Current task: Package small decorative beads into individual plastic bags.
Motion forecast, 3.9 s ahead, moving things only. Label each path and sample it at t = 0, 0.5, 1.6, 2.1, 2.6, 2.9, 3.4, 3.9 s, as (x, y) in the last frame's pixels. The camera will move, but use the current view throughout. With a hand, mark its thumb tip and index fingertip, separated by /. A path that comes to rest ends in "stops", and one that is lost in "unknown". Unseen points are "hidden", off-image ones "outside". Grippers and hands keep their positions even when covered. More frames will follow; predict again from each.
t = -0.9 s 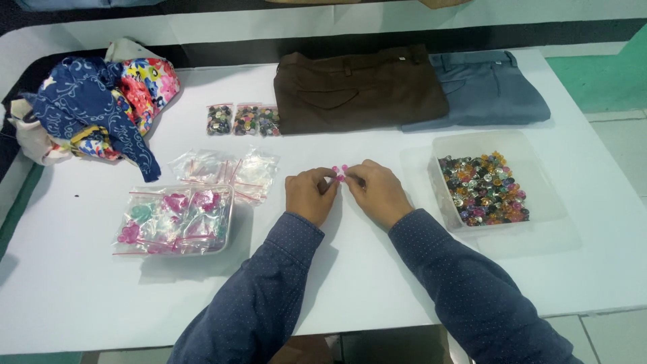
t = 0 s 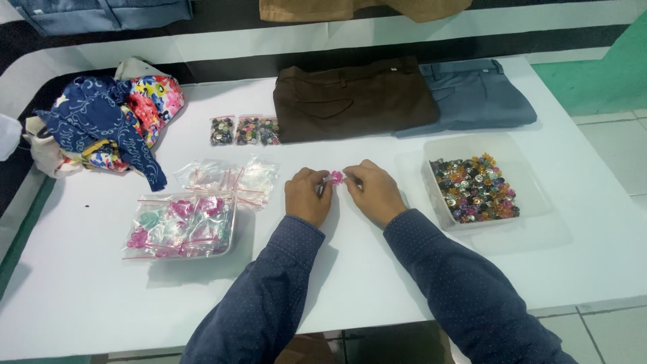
left hand: (328, 182)/(327, 174) (331, 197)/(332, 187) (473, 206)/(471, 209) (450, 190)/(457, 173) (454, 188)/(454, 188) (459, 183)/(466, 180) (452, 177)/(462, 173) (453, 175)/(464, 165)
right hand: (349, 180)/(345, 174) (356, 196)/(352, 188) (496, 204)/(506, 226) (524, 165)/(502, 157) (500, 178)/(477, 168) (517, 178)/(506, 171) (490, 181)/(477, 176) (501, 174)/(479, 151)

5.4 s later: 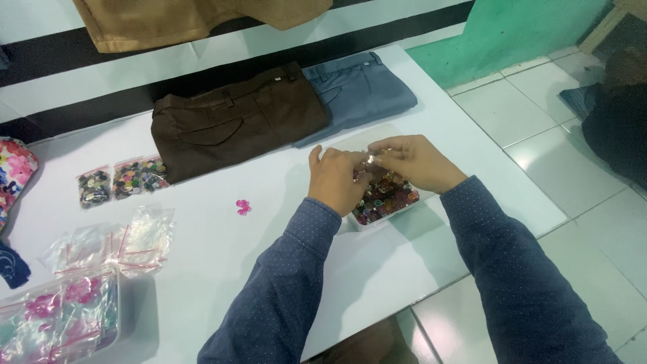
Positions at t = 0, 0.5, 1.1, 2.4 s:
left hand: (365, 176)/(368, 164) (339, 161)/(340, 156) (343, 176)/(345, 174) (341, 178)/(348, 171)
right hand: (376, 161)/(369, 148) (372, 158)/(366, 152) (384, 169)/(377, 167) (370, 162)/(366, 161)

